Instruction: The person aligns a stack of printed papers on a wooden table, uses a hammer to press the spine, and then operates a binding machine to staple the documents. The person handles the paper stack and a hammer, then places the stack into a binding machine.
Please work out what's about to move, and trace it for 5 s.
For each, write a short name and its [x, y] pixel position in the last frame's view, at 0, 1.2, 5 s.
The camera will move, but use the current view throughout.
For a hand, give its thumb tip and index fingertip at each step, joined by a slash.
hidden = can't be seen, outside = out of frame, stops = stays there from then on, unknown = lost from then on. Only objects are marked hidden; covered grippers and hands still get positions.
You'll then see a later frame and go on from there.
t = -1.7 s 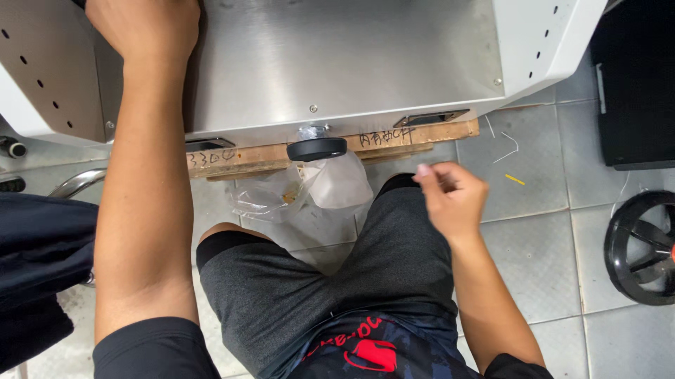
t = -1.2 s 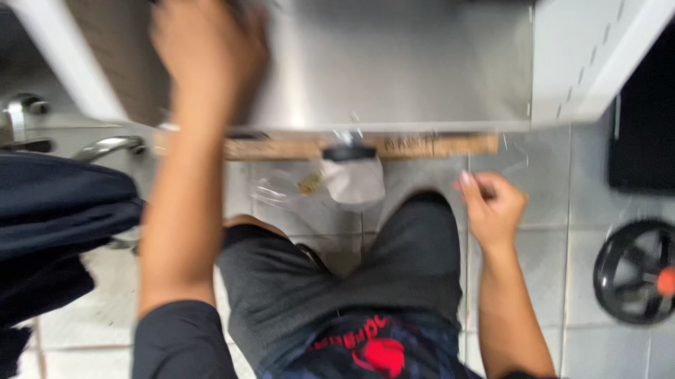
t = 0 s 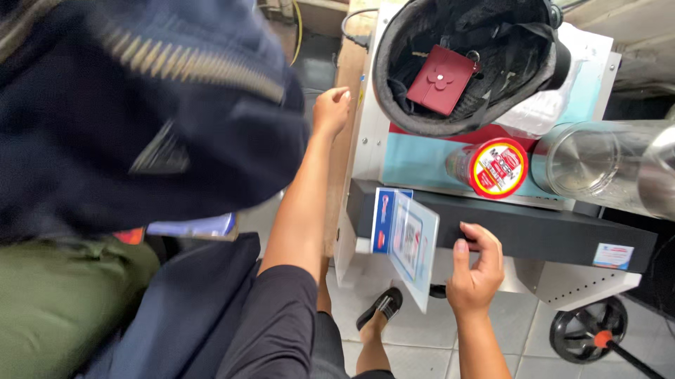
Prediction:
left hand: [356, 76]/[355, 72] [310, 210]/[317, 217] unknown
right hand: [462, 240]/[466, 227] [443, 320]/[442, 313] [418, 289]/[435, 273]

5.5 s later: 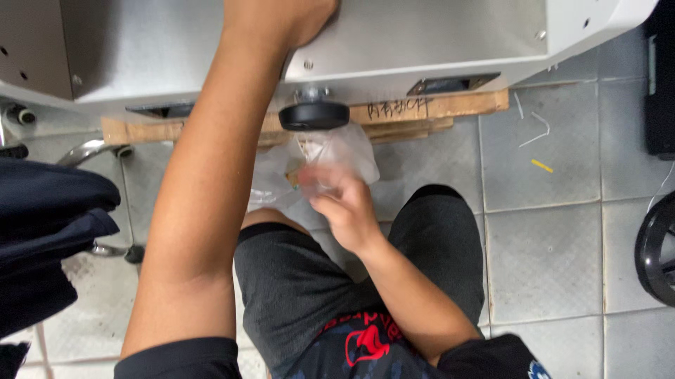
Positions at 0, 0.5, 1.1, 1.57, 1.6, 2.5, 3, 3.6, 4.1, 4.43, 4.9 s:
black round adjustment knob: [313, 115] [315, 110] [314, 101] [318, 97] [318, 97] [317, 99] [318, 100] [318, 100] [319, 97] stops
right hand: [324, 195]/[345, 133] [336, 183]/[369, 124] [334, 173]/[345, 122] [339, 165]/[363, 113] [340, 165]/[366, 110] [336, 159]/[359, 112] [321, 172]/[312, 138] [317, 183]/[351, 111] [333, 173]/[360, 105] [330, 172]/[369, 105] [317, 166]/[321, 127]

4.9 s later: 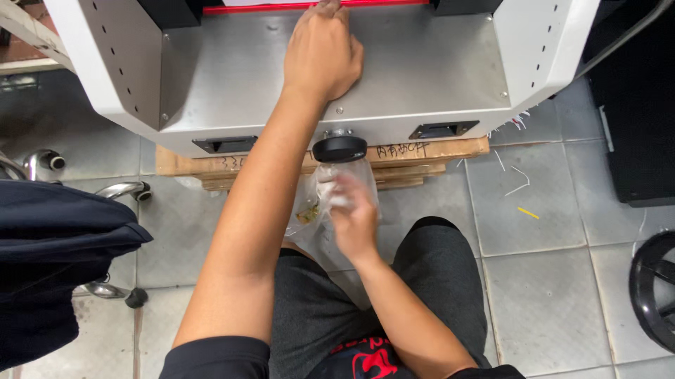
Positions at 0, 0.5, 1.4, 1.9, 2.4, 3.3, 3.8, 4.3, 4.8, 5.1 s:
stack of white paper: [316, 2] [318, 1] outside outside outside outside outside outside outside outside
left hand: [350, 35]/[344, 18] [350, 38]/[343, 24] [349, 33]/[342, 12] [350, 32]/[342, 10] [350, 32]/[341, 12] [352, 30]/[341, 8] [351, 30]/[341, 7] [277, 15]/[249, 23] [243, 15]/[223, 11] [243, 15]/[224, 4]
right hand: [332, 205]/[336, 173] [347, 205]/[364, 157] [342, 197]/[367, 147] [337, 198]/[357, 152] [335, 197]/[344, 153] [337, 193]/[339, 150] [336, 193]/[341, 149] [336, 190]/[343, 146] [335, 194]/[339, 150] [332, 195]/[337, 151]

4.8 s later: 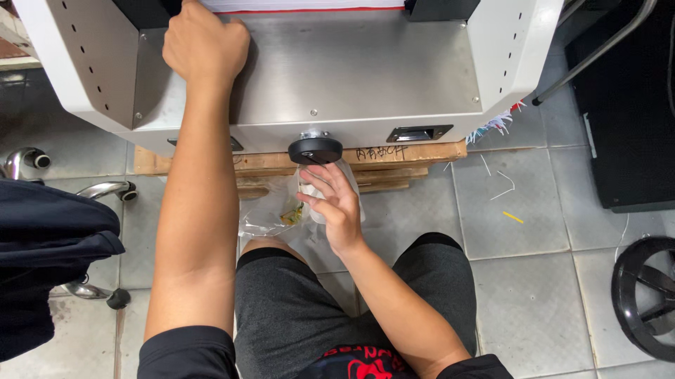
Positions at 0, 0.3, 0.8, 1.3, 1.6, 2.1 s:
left hand: [224, 19]/[204, 15] [224, 20]/[205, 9] outside/[207, 11] outside/[209, 6] stops
right hand: [315, 199]/[320, 155] [312, 201]/[319, 156] [314, 201]/[318, 155] [401, 87]/[398, 63] [376, 33]/[372, 8] [387, 27]/[383, 2]

